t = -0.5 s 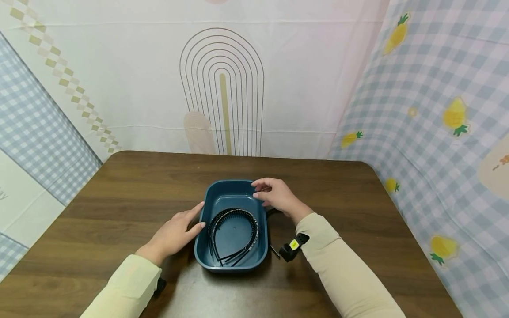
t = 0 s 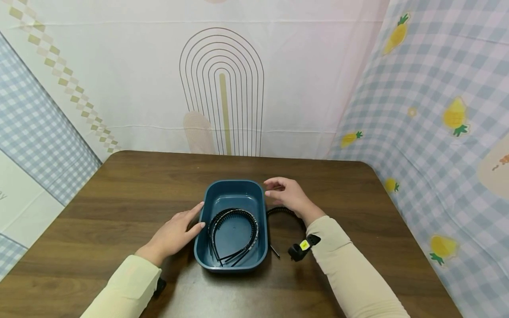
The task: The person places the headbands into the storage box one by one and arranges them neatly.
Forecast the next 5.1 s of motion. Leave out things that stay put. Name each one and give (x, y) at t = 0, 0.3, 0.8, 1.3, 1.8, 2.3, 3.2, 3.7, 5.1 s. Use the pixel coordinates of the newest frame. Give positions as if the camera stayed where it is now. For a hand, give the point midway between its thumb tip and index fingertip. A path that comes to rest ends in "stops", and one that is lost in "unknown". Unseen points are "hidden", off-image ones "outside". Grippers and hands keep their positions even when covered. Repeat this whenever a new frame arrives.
black toothed headband: (286, 230) (286, 230) (286, 230) (286, 230) (286, 230) (287, 230) (287, 231) (290, 229) (298, 215)
right hand: (267, 189) (274, 192) (281, 197) (285, 201) (284, 206) (284, 209) (288, 210) (295, 210) (308, 198)

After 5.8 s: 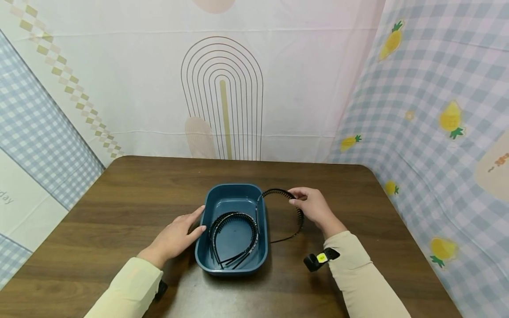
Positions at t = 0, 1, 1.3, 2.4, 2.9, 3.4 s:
black toothed headband: (281, 215) (252, 215) (244, 218) (234, 230) (234, 232) (234, 238)
right hand: (290, 197) (262, 195) (255, 196) (240, 207) stops

